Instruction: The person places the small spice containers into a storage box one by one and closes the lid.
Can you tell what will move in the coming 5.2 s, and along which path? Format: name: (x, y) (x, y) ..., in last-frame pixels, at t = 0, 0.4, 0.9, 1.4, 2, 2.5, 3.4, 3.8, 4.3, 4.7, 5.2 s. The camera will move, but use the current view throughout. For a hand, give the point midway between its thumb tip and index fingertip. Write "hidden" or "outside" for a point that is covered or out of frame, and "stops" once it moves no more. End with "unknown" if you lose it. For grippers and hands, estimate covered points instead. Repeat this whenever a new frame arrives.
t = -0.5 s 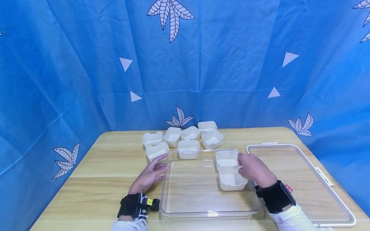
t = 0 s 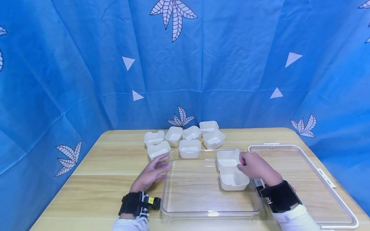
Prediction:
small white spice container: (158, 151) (158, 151) (158, 151) (158, 151) (158, 151) (158, 151) (151, 157) (149, 157) (151, 159) stops
left hand: (165, 160) (165, 160) (164, 160) (162, 158) (156, 157) (156, 159) (138, 156) (142, 160) (141, 166) (141, 167) (142, 170)
right hand: (238, 166) (243, 156) (258, 168) (272, 148) (255, 151) (242, 160) stops

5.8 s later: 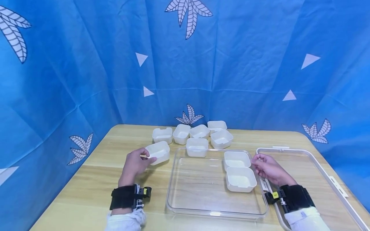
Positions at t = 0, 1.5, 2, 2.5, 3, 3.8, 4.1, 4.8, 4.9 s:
small white spice container: (158, 153) (161, 148) (166, 147) (172, 149) (179, 151) (187, 155) (192, 157) (202, 163) (204, 165)
left hand: (147, 159) (150, 155) (154, 155) (160, 156) (166, 158) (175, 161) (180, 164) (189, 170) (191, 171)

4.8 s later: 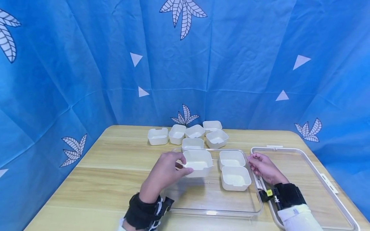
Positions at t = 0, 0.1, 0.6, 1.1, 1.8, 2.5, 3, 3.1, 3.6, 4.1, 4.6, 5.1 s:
small white spice container: (197, 163) (199, 164) (206, 171) (213, 178) (226, 190) (233, 196) (235, 197) (235, 197) (237, 198) (239, 199) (241, 199) (243, 200)
left hand: (185, 170) (186, 170) (193, 176) (201, 184) (213, 197) (221, 204) (222, 208) (222, 209) (224, 210) (227, 207) (230, 209) (232, 209)

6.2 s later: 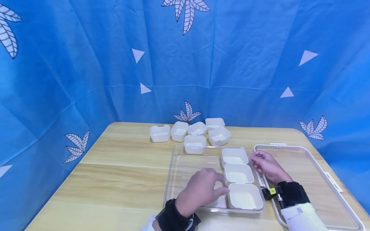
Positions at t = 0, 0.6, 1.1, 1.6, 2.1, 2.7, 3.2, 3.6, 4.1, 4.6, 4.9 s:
small white spice container: (160, 133) (160, 133) (160, 133) (160, 131) (161, 131) (161, 131) (160, 130) (160, 128) (161, 126) (164, 124) (167, 124)
left hand: (223, 188) (181, 145) (165, 136) (165, 134) (165, 138) (160, 136) (158, 135) (158, 133) (157, 131) (160, 129) (162, 128)

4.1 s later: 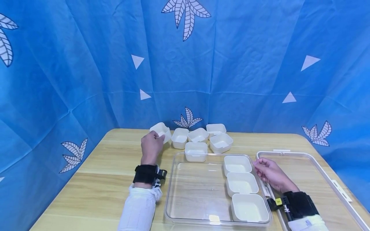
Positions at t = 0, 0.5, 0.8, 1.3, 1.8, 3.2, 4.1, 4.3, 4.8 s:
small white spice container: (161, 132) (164, 130) (168, 130) (173, 130) (179, 132) (187, 138) (194, 148) (195, 149) (198, 150)
left hand: (157, 137) (160, 136) (162, 135) (166, 136) (171, 138) (176, 143) (182, 151) (183, 153) (186, 155)

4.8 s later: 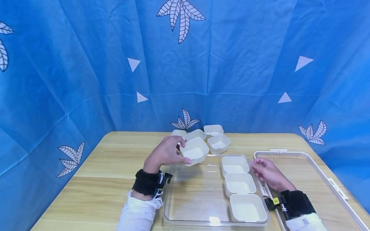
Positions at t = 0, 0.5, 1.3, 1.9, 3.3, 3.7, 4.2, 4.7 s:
small white spice container: (195, 151) (199, 153) (206, 156) (209, 159) (208, 165) stops
left hand: (183, 156) (187, 159) (193, 161) (196, 164) (196, 169) stops

